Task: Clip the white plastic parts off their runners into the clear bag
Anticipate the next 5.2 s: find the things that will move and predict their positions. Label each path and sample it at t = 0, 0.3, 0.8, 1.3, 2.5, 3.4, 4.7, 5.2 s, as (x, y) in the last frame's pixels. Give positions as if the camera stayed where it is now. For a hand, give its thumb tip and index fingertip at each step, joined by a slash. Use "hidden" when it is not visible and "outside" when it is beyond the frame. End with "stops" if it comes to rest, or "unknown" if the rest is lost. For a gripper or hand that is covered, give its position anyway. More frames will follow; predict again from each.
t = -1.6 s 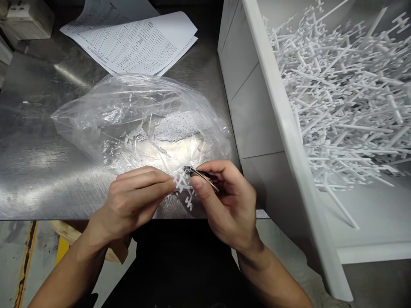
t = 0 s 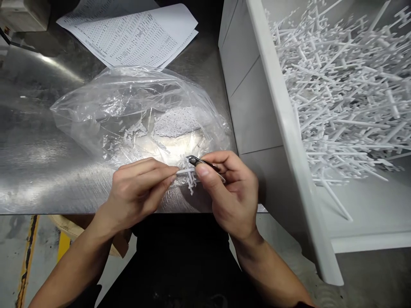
metal nail clipper: (204, 165) (205, 178) (202, 175) (202, 158) (201, 159) (209, 161) (208, 156) (207, 156)
white plastic runner: (187, 171) (176, 165) (176, 165) (179, 147) (182, 147) (185, 161) (192, 170) (191, 169)
left hand: (172, 177)/(183, 174) (166, 172)/(175, 168) (165, 173)/(177, 168) (165, 153)/(172, 149) (163, 154)/(173, 151) (167, 165)/(179, 161) (170, 176)/(185, 171) (169, 177)/(185, 174)
right hand: (198, 163)/(201, 167) (196, 178)/(202, 177) (193, 176)/(198, 175) (194, 154)/(196, 160) (195, 155)/(199, 164) (205, 164)/(209, 155) (202, 155)/(205, 156) (198, 152)/(202, 156)

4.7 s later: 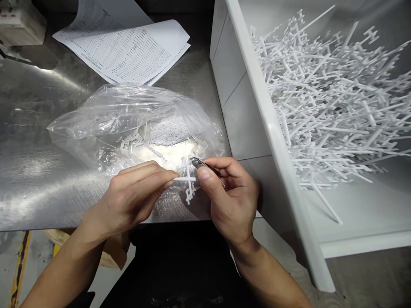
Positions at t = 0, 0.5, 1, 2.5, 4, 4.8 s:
metal nail clipper: (203, 166) (202, 165) (204, 167) (202, 170) (204, 160) (197, 183)
white plastic runner: (188, 179) (188, 178) (187, 177) (190, 181) (185, 171) (178, 164)
left hand: (167, 185)/(182, 181) (166, 187)/(182, 184) (168, 188)/(180, 184) (165, 189)/(180, 186) (166, 178)/(175, 178) (164, 174)/(172, 169)
right hand: (198, 165)/(201, 165) (194, 162)/(197, 165) (192, 161)/(195, 168) (192, 166)/(195, 168) (203, 163)/(203, 157) (195, 186)/(193, 180)

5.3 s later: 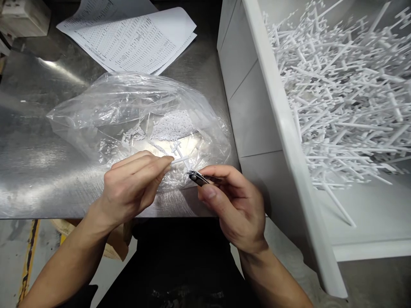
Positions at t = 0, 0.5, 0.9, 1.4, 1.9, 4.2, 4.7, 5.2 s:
metal nail clipper: (200, 179) (199, 179) (196, 179) (198, 170) (201, 167) (195, 179) (196, 183) (197, 187)
right hand: (198, 183)/(197, 176) (197, 185)/(197, 175) (196, 185)/(194, 176) (197, 168)/(193, 169) (198, 167)/(197, 165) (186, 185)/(191, 174) unknown

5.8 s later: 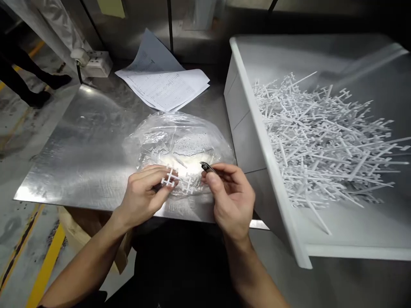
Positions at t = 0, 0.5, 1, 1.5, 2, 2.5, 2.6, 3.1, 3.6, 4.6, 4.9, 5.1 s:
metal nail clipper: (209, 169) (212, 175) (211, 177) (206, 179) (207, 180) (207, 181) (207, 181) (208, 181) (211, 176) (205, 183) (203, 188) (202, 188)
white plastic runner: (179, 178) (190, 178) (189, 183) (192, 187) (191, 189) (192, 189) (193, 189) (195, 188) (198, 187) (196, 187) (192, 186) (192, 185)
left hand: (173, 179)/(178, 181) (183, 176)/(184, 179) (184, 181)/(185, 185) (182, 179)/(183, 189) (181, 181)/(183, 191) (182, 183)/(184, 192) (183, 185)/(184, 192) (184, 186)/(184, 193) (189, 185)/(189, 187) (186, 182)/(188, 186) stops
right hand: (208, 172)/(210, 168) (210, 176)/(212, 171) (207, 177)/(210, 172) (201, 179)/(205, 173) (200, 182)/(204, 174) (200, 182)/(204, 175) (200, 183)/(205, 175) (201, 180)/(203, 176) (204, 174)/(205, 172) (200, 189)/(201, 179) (197, 195)/(201, 189) (197, 193)/(200, 189)

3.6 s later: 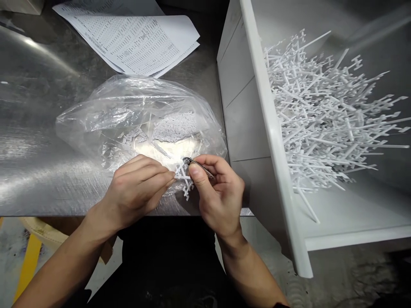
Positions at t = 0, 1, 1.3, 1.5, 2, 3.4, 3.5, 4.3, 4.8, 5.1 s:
metal nail clipper: (198, 167) (191, 176) (188, 182) (188, 182) (191, 177) (201, 185) (200, 185) (200, 175) (192, 183) (195, 179)
white plastic runner: (183, 178) (180, 179) (177, 177) (176, 177) (179, 177) (175, 172) (176, 172) (174, 162) stops
left hand: (173, 177)/(172, 180) (169, 174)/(171, 179) (167, 173)/(171, 179) (166, 173)/(169, 181) (168, 174)/(170, 183) (166, 173)/(165, 177) (165, 172)/(165, 177) (165, 164)/(165, 171) (163, 163)/(163, 174) (165, 162)/(163, 175)
right hand: (190, 164)/(192, 162) (184, 185)/(187, 172) (181, 192)/(186, 184) (181, 189)/(185, 184) (184, 181)/(187, 184) (192, 189)/(195, 183) (191, 187)/(195, 182) (191, 177)/(192, 173) (184, 187)/(184, 179) (187, 181)/(185, 176)

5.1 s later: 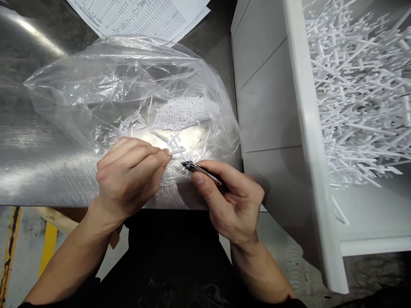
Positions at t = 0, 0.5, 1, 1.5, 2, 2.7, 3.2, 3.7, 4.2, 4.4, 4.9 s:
metal nail clipper: (201, 172) (217, 169) (216, 165) (215, 161) (214, 172) (207, 173) (207, 174) (208, 164) (211, 182) (208, 182) (208, 168)
white plastic runner: (178, 151) (179, 159) (189, 170) (192, 172) (191, 169) (190, 170) (188, 170) (191, 165) (180, 158) (181, 157) (182, 153)
left hand: (168, 153)/(165, 167) (167, 158)/(170, 165) (171, 171)/(180, 171) (170, 172)/(183, 172) (171, 168)/(182, 170) (169, 170)/(185, 172) (175, 173)/(184, 173) (176, 168)/(185, 170) (170, 161)/(173, 165) (170, 163)/(173, 165) (169, 157)/(176, 159)
right hand: (192, 174)/(190, 168) (206, 171)/(208, 161) (203, 167)/(208, 157) (207, 161)/(204, 158) (197, 175)/(201, 163) (193, 177)/(197, 163) (194, 176)/(195, 165) (199, 165)/(199, 158) (199, 185)/(202, 173) (195, 185)/(199, 172) (198, 168)/(197, 165)

